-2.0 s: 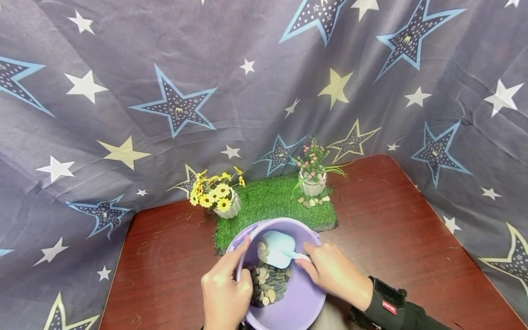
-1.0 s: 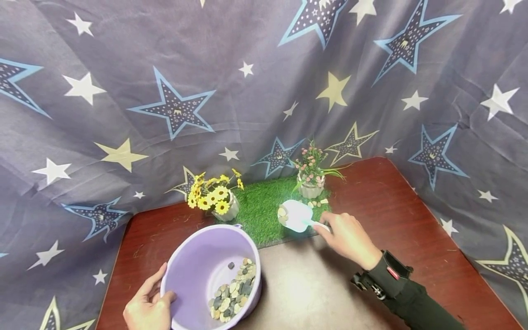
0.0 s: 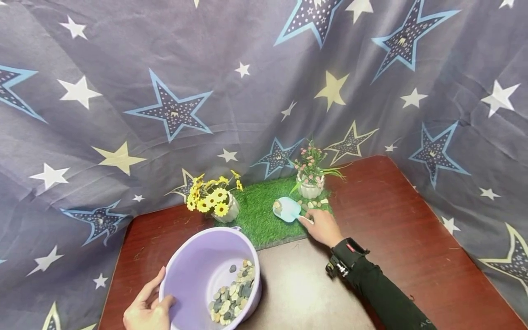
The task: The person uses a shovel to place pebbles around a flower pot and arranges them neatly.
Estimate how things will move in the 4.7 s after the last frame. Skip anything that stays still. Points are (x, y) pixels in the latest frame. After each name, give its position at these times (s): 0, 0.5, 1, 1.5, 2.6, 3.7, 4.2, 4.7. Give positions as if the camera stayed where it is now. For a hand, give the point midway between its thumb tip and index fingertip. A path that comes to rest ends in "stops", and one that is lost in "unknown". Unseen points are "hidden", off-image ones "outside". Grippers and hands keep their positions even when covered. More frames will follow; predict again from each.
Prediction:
light blue plastic shovel: (290, 211) (292, 208) (292, 208) (291, 205) (290, 203) (283, 197) (283, 193) (285, 192)
right hand: (293, 221) (291, 220) (290, 220) (288, 216) (285, 213) (279, 210) (276, 203) (275, 202)

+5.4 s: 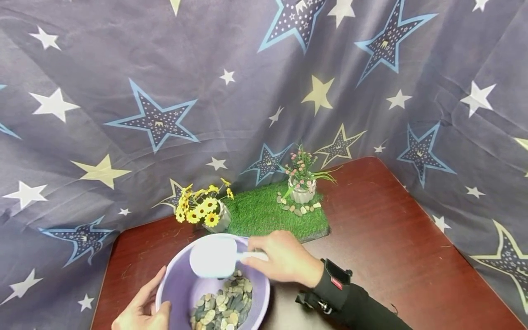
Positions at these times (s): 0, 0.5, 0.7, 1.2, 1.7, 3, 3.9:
purple plastic bucket: (214, 286) (240, 288) (241, 287) (242, 289) (241, 289) (181, 292) (181, 291)
light blue plastic shovel: (220, 257) (239, 268) (240, 259) (245, 268) (241, 270) (268, 216) (270, 198)
pile of mixed pebbles: (223, 305) (230, 303) (233, 299) (236, 298) (234, 304) (208, 309) (208, 307)
left hand: (155, 283) (196, 275) (205, 274) (210, 274) (207, 276) (128, 299) (127, 305)
right hand: (239, 256) (248, 263) (248, 259) (251, 267) (248, 275) (275, 226) (268, 211)

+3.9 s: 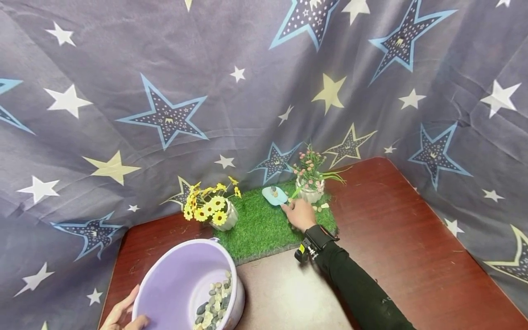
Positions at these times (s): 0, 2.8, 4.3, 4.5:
purple plastic bucket: (188, 289) (237, 289) (252, 294) (251, 294)
light blue plastic shovel: (277, 197) (257, 284) (266, 284) (266, 278)
pile of mixed pebbles: (214, 305) (226, 309) (250, 308) (249, 306)
left hand: (136, 301) (187, 295) (226, 292) (222, 293)
right hand: (276, 210) (273, 286) (276, 287) (278, 283)

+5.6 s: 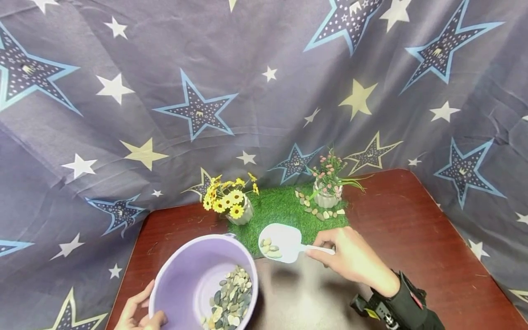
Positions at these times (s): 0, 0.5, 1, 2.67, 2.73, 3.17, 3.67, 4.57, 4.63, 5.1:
purple plastic bucket: (204, 285) (183, 292) stops
light blue plastic shovel: (286, 244) (265, 236) (244, 236) (242, 237) (242, 237) (246, 238) (250, 236) (249, 234) stops
pile of mixed pebbles: (230, 300) (212, 305) stops
left hand: (153, 293) (132, 306) stops
right hand: (300, 253) (272, 243) (249, 241) (249, 240) (248, 240) (253, 241) (255, 235) (251, 225) (251, 224) (256, 223)

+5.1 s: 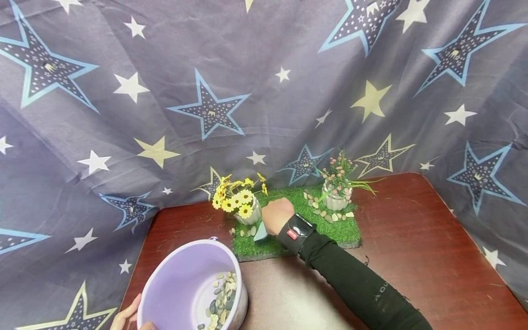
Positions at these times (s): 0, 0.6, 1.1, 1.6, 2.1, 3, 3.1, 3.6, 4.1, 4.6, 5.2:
purple plastic bucket: (192, 289) (216, 284) (251, 286) (251, 287) (252, 286) (193, 280) (183, 280) (166, 281) stops
light blue plastic shovel: (262, 232) (264, 230) (259, 265) (263, 274) (259, 281) (279, 239) (289, 232) (287, 223) (274, 227) (267, 227) (267, 228)
pile of mixed pebbles: (221, 302) (228, 300) (243, 296) (248, 296) (250, 301) (207, 294) (203, 293) (195, 285) stops
left hand: (145, 299) (166, 288) (213, 281) (224, 279) (220, 280) (138, 283) (128, 286) (113, 292) stops
right hand: (265, 223) (278, 238) (271, 266) (273, 281) (267, 287) (294, 250) (299, 243) (290, 230) (276, 231) (270, 226) (270, 225)

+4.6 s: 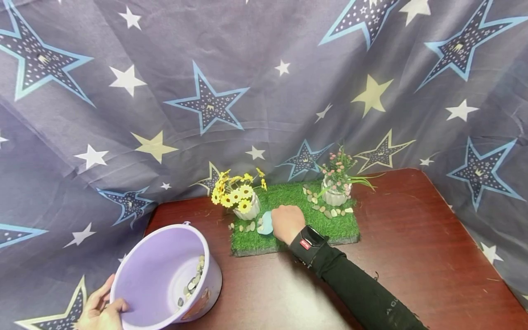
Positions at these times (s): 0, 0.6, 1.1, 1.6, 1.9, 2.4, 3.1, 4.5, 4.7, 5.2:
purple plastic bucket: (165, 277) (165, 278) (165, 276) (165, 277) (165, 277) (166, 275) (224, 275) (230, 277) (229, 277) (210, 274)
light blue plastic shovel: (266, 223) (266, 224) (274, 218) (274, 215) (277, 210) (279, 201) (242, 248) (244, 258) (244, 257) (277, 232)
pile of mixed pebbles: (194, 280) (194, 281) (193, 281) (194, 281) (194, 282) (194, 286) (219, 278) (229, 281) (227, 281) (210, 285)
left hand: (112, 287) (112, 288) (112, 289) (111, 289) (111, 289) (114, 283) (193, 266) (207, 270) (203, 270) (154, 275)
right hand: (269, 222) (269, 221) (278, 218) (277, 214) (279, 208) (282, 209) (252, 248) (251, 265) (251, 263) (282, 237)

